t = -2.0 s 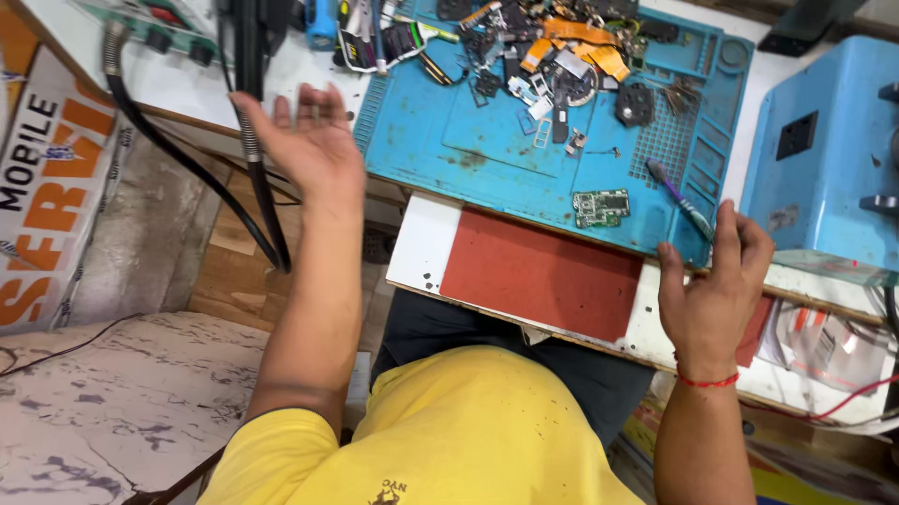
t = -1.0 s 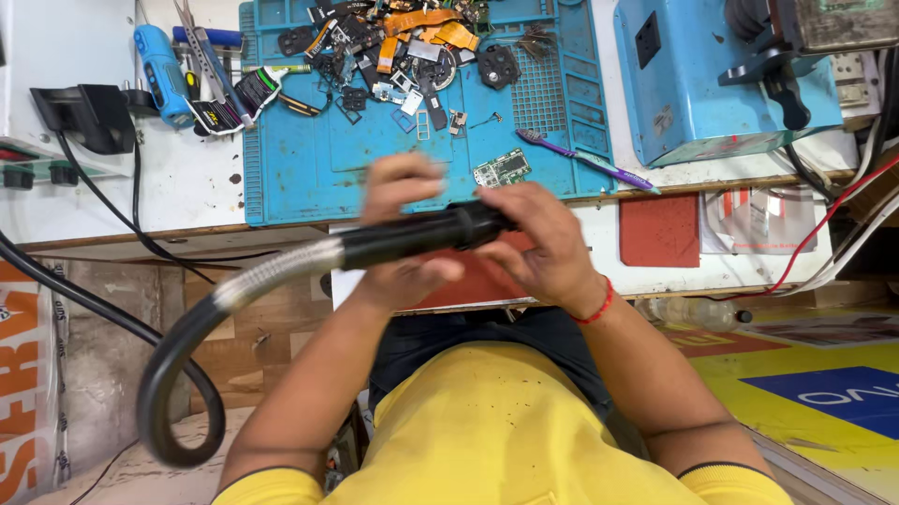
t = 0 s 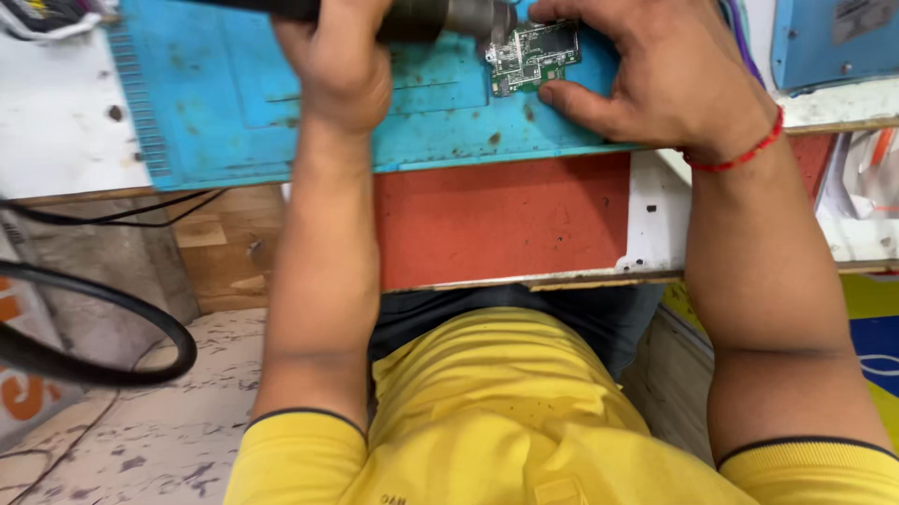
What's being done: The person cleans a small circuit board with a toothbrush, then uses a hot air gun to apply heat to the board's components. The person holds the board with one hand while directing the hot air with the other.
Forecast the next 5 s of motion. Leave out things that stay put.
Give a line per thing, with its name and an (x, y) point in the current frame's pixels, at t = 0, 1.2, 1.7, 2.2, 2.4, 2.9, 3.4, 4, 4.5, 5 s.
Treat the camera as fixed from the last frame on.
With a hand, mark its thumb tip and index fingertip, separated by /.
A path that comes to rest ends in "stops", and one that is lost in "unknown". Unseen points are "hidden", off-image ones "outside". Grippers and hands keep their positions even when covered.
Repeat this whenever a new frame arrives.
black hot air gun: hidden (338, 95) (335, 90) (341, 104) (345, 108) (360, 92) (318, 101) (321, 94) (360, 101) (340, 101)
small green circuit board: (534, 56) (513, 108) (508, 111) (506, 120) (511, 116) (510, 105) (516, 111) (510, 117) (508, 114) (518, 108)
right hand: (557, 95)/(554, 26) (556, 114)/(546, 66) (547, 120)/(538, 72) (547, 125)/(538, 78) (551, 121)/(544, 71) (550, 113)/(543, 60) (556, 116)/(551, 64) (554, 128)/(549, 77) (548, 122)/(548, 82) (560, 115)/(555, 74)

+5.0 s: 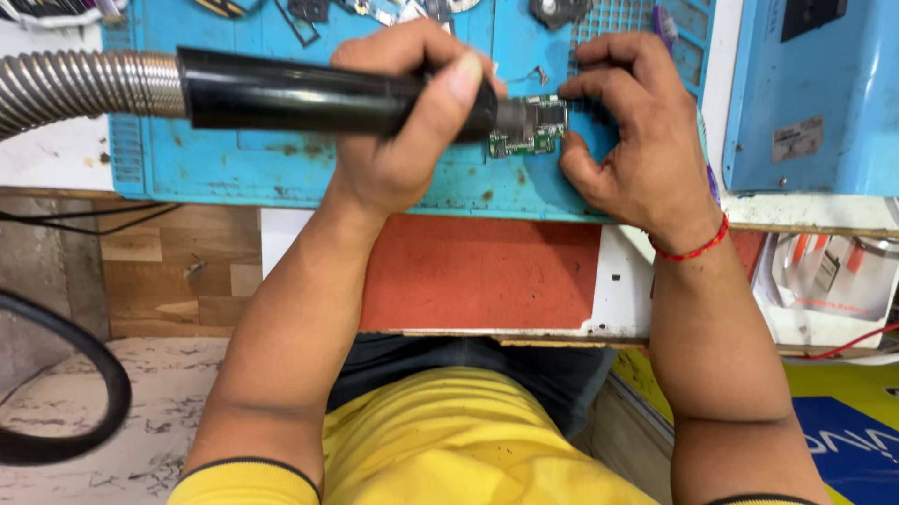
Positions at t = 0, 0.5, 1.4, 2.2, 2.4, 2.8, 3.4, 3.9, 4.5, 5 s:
black hot air gun: (344, 102) (368, 105) (374, 120) (374, 106) (381, 110) (379, 105) (386, 119) (373, 122) (380, 122) (389, 124)
left hand: (475, 66)/(476, 81) (484, 83)/(482, 92) (486, 103)/(488, 100) (490, 75)/(492, 85) (495, 84)/(498, 89) (496, 93)/(491, 99) (502, 102)/(496, 100) (488, 83)/(486, 74) (502, 111)/(503, 104) (500, 110)/(498, 105)
right hand: (571, 136)/(570, 95) (558, 149)/(555, 107) (566, 143)/(561, 98) (563, 153)/(559, 106) (562, 152)/(560, 105) (559, 147)/(565, 103) (561, 146)/(565, 102) (561, 147)/(566, 105) (561, 151)/(568, 109) (565, 147)/(571, 98)

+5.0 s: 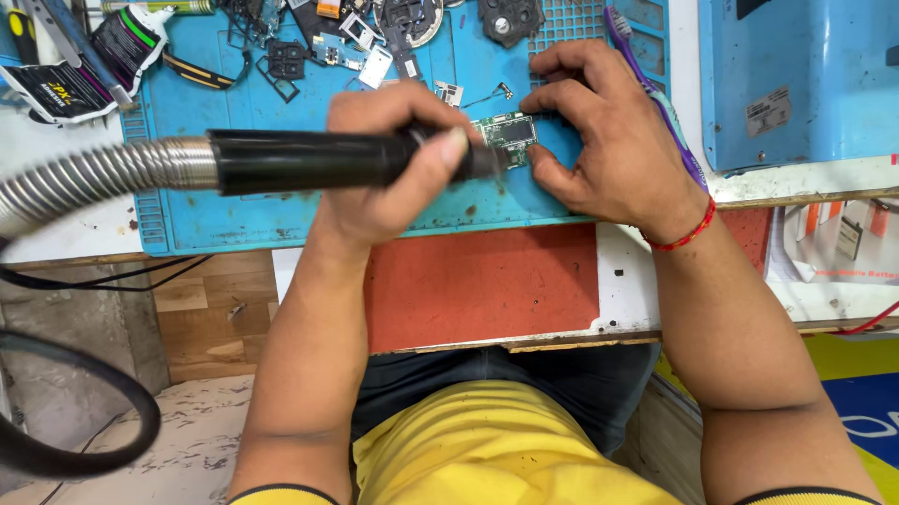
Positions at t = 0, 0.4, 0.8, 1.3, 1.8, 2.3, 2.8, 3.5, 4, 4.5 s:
black hot air gun: (351, 159) (322, 146) (316, 161) (324, 144) (317, 149) (336, 165) (328, 146) (334, 155) (333, 154) (340, 148)
small green circuit board: (503, 142) (491, 147) (491, 147) (491, 147) (486, 155) (496, 140) (488, 155) (491, 144) (493, 148) (498, 146)
left hand: (450, 132)/(454, 125) (423, 120)/(441, 114) (409, 110)/(431, 108) (407, 105)/(422, 116) (423, 129)/(431, 130) (436, 128)/(444, 125) (431, 111)/(435, 114) (437, 122)/(440, 123) stops
right hand: (535, 152)/(531, 106) (549, 164)/(552, 113) (542, 250)/(537, 198) (547, 168)/(529, 112) (535, 162)/(521, 126) (537, 154)/(525, 117) (532, 155)/(526, 118) (537, 153)/(530, 113) stops

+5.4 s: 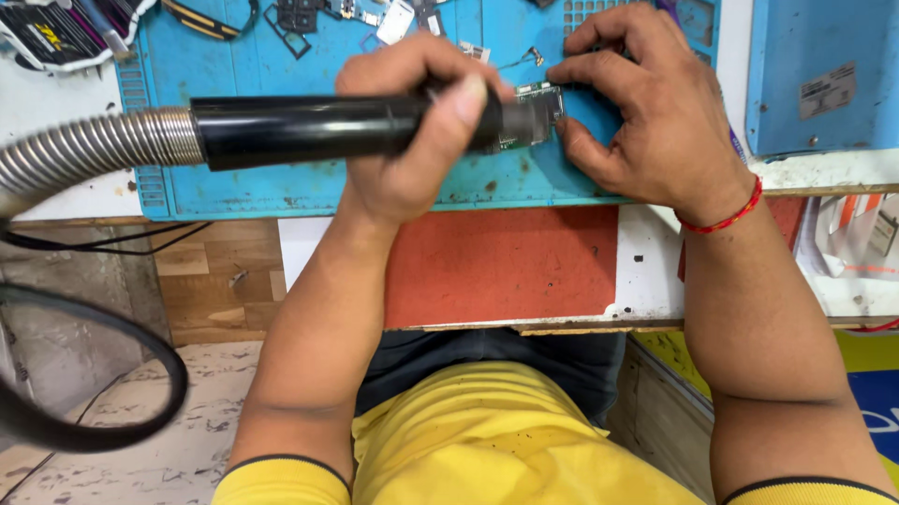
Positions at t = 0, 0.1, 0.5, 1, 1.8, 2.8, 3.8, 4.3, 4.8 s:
right hand: (569, 126)/(567, 84) (569, 127)/(566, 84) (574, 122)/(572, 78) (574, 127)/(573, 85) (574, 126)/(573, 85) (595, 120)/(588, 81) (589, 121)/(579, 80) (578, 118)/(574, 74) (568, 119)/(564, 69)

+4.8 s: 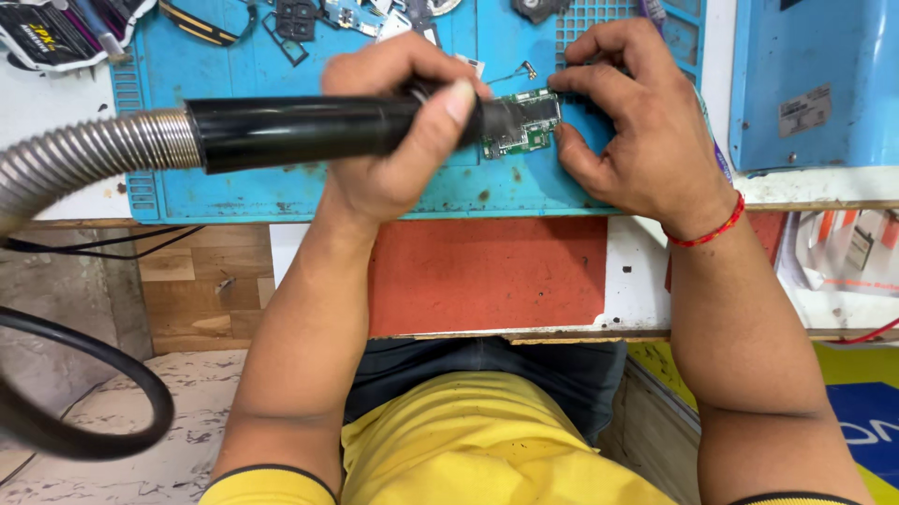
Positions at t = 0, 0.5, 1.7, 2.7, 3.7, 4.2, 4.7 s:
left hand: (463, 88)/(470, 85) (473, 98)/(477, 91) (469, 98)/(475, 93) (467, 89)/(474, 87) (471, 90)/(474, 94) (477, 97)/(478, 91) (477, 103)/(478, 91)
right hand: (562, 131)/(558, 84) (567, 133)/(565, 89) (566, 137)/(564, 91) (571, 135)/(569, 96) (583, 130)/(579, 90) (583, 131)/(574, 89) (575, 134)/(571, 92)

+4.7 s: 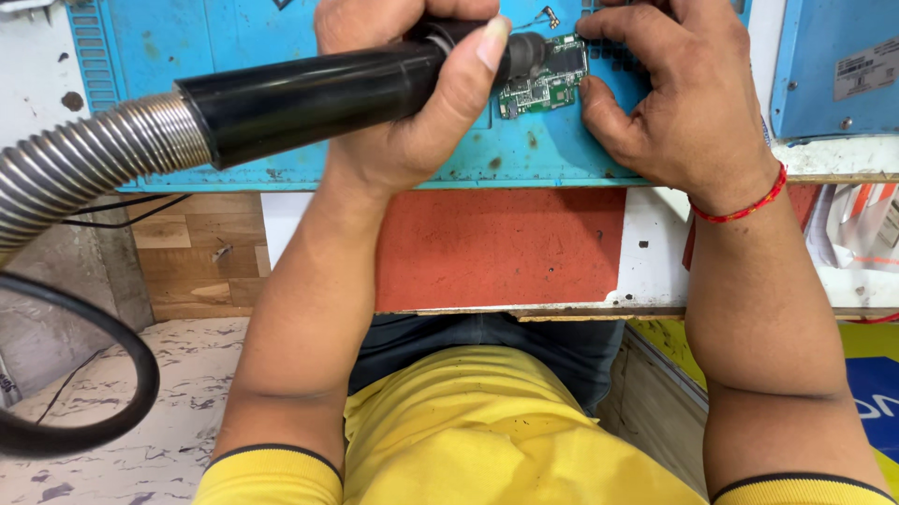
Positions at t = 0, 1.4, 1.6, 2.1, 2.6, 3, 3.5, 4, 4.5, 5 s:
black hot air gun: (358, 88) (353, 70) (353, 81) (357, 72) (348, 86) (359, 86) (347, 85) (336, 77) (346, 84) (358, 95)
left hand: (496, 48)/(497, 35) (475, 25)/(481, 25) (483, 39)/(485, 28) (487, 37)/(491, 30) (482, 43)/(489, 34) (494, 53)/(494, 44) (482, 35)/(497, 46) (478, 35)/(483, 55) (486, 50)/(488, 41) (490, 40)/(492, 40)

